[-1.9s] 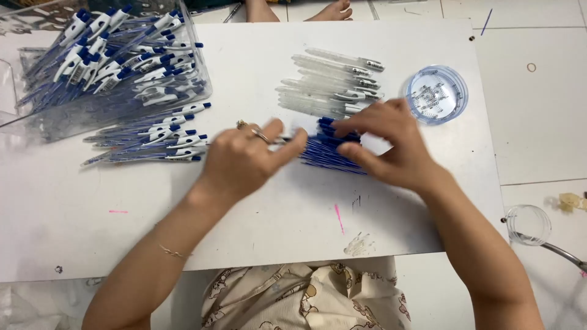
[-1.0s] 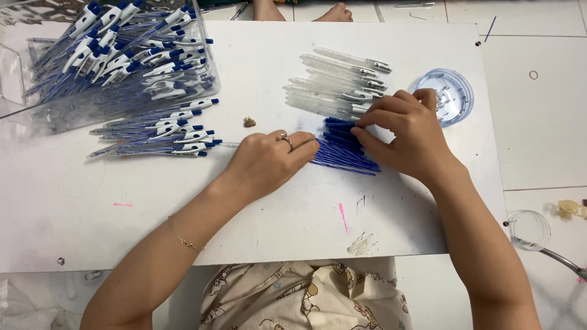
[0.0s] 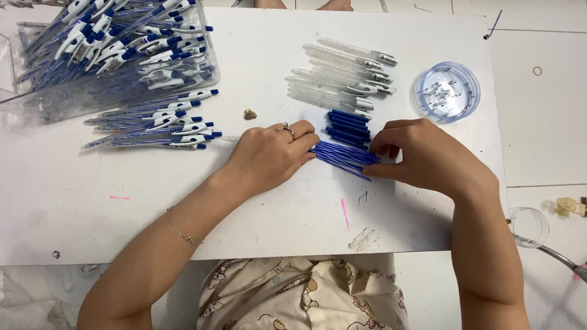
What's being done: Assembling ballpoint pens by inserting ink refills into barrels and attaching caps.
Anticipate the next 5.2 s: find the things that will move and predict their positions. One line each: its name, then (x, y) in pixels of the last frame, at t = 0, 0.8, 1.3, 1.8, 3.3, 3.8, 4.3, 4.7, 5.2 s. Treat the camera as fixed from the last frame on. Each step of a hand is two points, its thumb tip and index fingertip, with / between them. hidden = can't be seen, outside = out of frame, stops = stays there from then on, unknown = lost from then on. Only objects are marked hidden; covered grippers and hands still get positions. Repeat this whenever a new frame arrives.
clear pen barrel with white clip: (260, 141) hidden hidden (259, 139) (267, 126) (271, 101) (298, 116) (333, 88) (333, 91)
bunch of blue ink refills: (341, 157) (317, 160) (314, 164) (323, 170) hidden (317, 165) stops
left hand: (309, 149)/(311, 137) (288, 142)/(287, 132) (297, 134)/(291, 135) (323, 148)/(314, 151) (327, 153)/(327, 155) (313, 111)/(323, 110) (341, 126)/(335, 125) (227, 125)/(227, 114) (255, 108)/(259, 104)
right hand: (372, 173)/(374, 157) (338, 179)/(335, 159) (323, 177)/(326, 153) (330, 157)/(325, 152) (345, 148)/(321, 160) (462, 80)/(459, 65) (339, 136)/(336, 121) (369, 98)/(370, 92) (343, 127)/(343, 116)

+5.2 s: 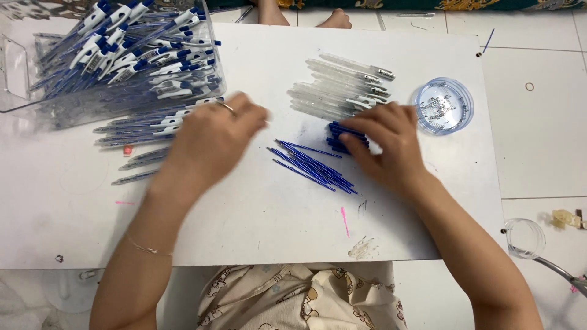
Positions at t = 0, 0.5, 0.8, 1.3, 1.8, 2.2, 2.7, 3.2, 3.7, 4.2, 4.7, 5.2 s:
clear pen barrel with white clip: (225, 124) (265, 161) (266, 163) (242, 138) (243, 143) (248, 143) (202, 121) (256, 145) (268, 130) (326, 105) stops
clear pen barrel with white clip: hidden hidden hidden hidden hidden hidden hidden hidden hidden hidden (163, 153) (266, 155)
dark blue pen plunger: hidden (322, 162) (323, 161) (350, 130) (345, 140) hidden hidden hidden hidden hidden hidden hidden
blue ink refill: hidden hidden hidden (300, 139) (308, 159) hidden hidden hidden hidden hidden hidden hidden
left hand: (258, 115)/(261, 111) (319, 157)/(308, 163) (320, 165)/(315, 167) (291, 131)/(278, 136) (297, 150)/(294, 151) (310, 158)/(302, 163) (286, 132)/(278, 147) (323, 163)/(320, 173) (309, 138)/(321, 141) (263, 111)/(275, 107) (206, 139)/(217, 132) (314, 155)/(316, 166)
right hand: (342, 134)/(341, 124) (326, 159)/(327, 161) (325, 162)/(326, 165) (370, 131)/(372, 133) (362, 143)/(366, 141) (332, 174)/(334, 175) (344, 157)/(344, 157) (344, 150)/(325, 169) (410, 97)/(407, 89) (365, 109)/(364, 104) (360, 105)/(363, 101) (319, 161)/(319, 163)

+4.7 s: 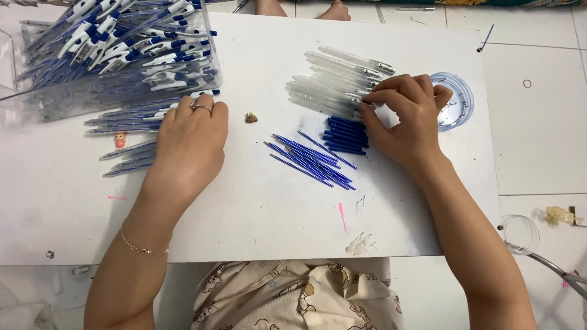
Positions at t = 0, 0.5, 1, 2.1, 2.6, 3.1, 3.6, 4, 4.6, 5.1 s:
clear pen barrel with white clip: (160, 147) (267, 150) (235, 114) (190, 118) (264, 146) (259, 150) (237, 132) (296, 128) (338, 87) (333, 97)
dark blue pen plunger: hidden (322, 153) (355, 121) (349, 121) hidden hidden hidden hidden hidden hidden
left hand: (204, 133)/(215, 126) (316, 150)/(318, 161) (267, 98)/(264, 107) (282, 125)/(277, 138) (327, 161)/(323, 172) (327, 164)/(328, 182) (311, 147)/(306, 158) (310, 150)/(296, 146) (223, 162)/(221, 150) (209, 167)/(206, 154)
right hand: (362, 100)/(365, 96) (320, 157)/(320, 158) (369, 126)/(370, 120) (353, 174)/(374, 174) (343, 142)/(311, 171) (336, 158)/(315, 160) (386, 116)/(406, 64) (351, 126)/(348, 129) (380, 95)/(377, 86) (372, 108)/(360, 109)

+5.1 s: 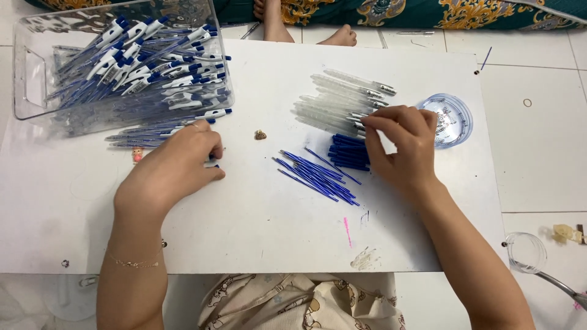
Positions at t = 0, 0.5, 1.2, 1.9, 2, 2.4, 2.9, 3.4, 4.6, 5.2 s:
clear pen barrel with white clip: hidden (232, 159) (275, 183) (260, 172) (270, 181) (273, 183) (245, 151) (259, 148) (267, 153) (259, 129)
dark blue pen plunger: hidden hidden (318, 183) (313, 166) (316, 179) (316, 180) (342, 136) hidden hidden hidden
left hand: (218, 176)/(215, 164) (257, 169)/(264, 167) (316, 181)/(313, 190) (302, 169)/(304, 177) (310, 183)/(307, 188) (312, 178)/(311, 187) (281, 142)/(278, 149) (326, 164)/(313, 171) (326, 167)/(343, 175) (308, 145)/(318, 143)
right hand: (372, 120)/(361, 121) (349, 163)/(342, 167) (324, 177)/(321, 184) (336, 174)/(332, 150) (323, 179)/(320, 176) (316, 177)/(313, 178) (353, 135)/(356, 134) (318, 175)/(317, 169) (353, 151)/(331, 180) (396, 117)/(402, 101)

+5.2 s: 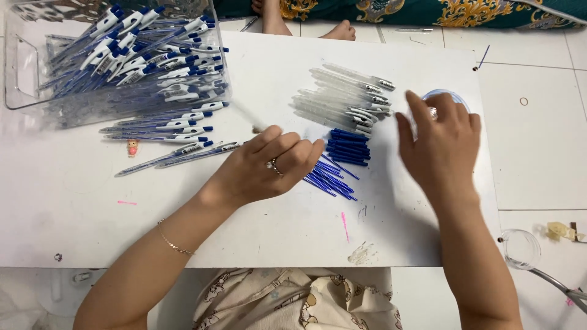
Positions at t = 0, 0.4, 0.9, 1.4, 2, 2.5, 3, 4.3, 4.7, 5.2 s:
clear pen barrel with white clip: (261, 126) (296, 146) (352, 88) (351, 90) hidden hidden hidden hidden hidden hidden
clear pen barrel with white clip: (199, 155) (199, 155) (204, 152) (271, 159) (247, 135) (236, 139) (258, 154) (261, 142) (256, 159) (304, 156)
dark blue pen plunger: (247, 144) (247, 144) (247, 143) (321, 160) (367, 118) (352, 129) (349, 127) hidden hidden hidden
left hand: (311, 143)/(321, 142) (323, 151)/(338, 139) (234, 158)/(232, 140) (303, 159)/(310, 156) (274, 128)/(293, 126) (300, 147)/(304, 150) (323, 161)/(320, 164) (318, 153)/(312, 154) (278, 150)/(294, 179) (311, 171)/(309, 180)
right hand: (398, 117)/(405, 100) (332, 162)/(326, 157) (394, 98)/(386, 92) (329, 154)/(325, 156) (386, 110)/(388, 113) (370, 128)/(372, 125) (335, 172)/(329, 171) (350, 152)/(342, 145) (405, 101)/(414, 88) (315, 179)/(314, 174)

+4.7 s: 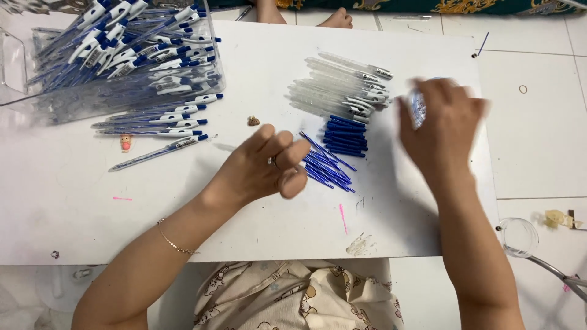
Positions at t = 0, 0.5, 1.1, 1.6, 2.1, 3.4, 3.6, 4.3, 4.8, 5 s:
clear pen barrel with white clip: (252, 154) (301, 150) (338, 90) (334, 91) (333, 95) hidden hidden hidden hidden hidden
clear pen barrel with white clip: (155, 154) (155, 154) (163, 142) (178, 118) (212, 120) (239, 113) (242, 123) (204, 105) (240, 128) (261, 139)
dark blue pen plunger: (203, 138) (203, 138) (207, 130) (231, 121) (259, 112) (346, 125) stops
blue ink refill: hidden hidden hidden hidden hidden (285, 106) (294, 119) hidden hidden hidden
left hand: (275, 145)/(291, 174) (308, 166)/(306, 175) (203, 135)/(202, 128) (233, 96)/(227, 106) (250, 116)/(261, 110) (257, 104)/(280, 101) (269, 116)/(289, 116) (257, 97)/(264, 104) (301, 130)/(322, 141) (321, 155)/(339, 157)
right hand: (403, 95)/(412, 81) (313, 174)/(312, 168) (378, 102)/(371, 96) (384, 103)/(372, 97) (369, 101)/(362, 100) (359, 127)/(362, 122) (362, 124)/(365, 119) (345, 153)/(351, 156) (352, 144)/(328, 151) (345, 142)/(322, 176)

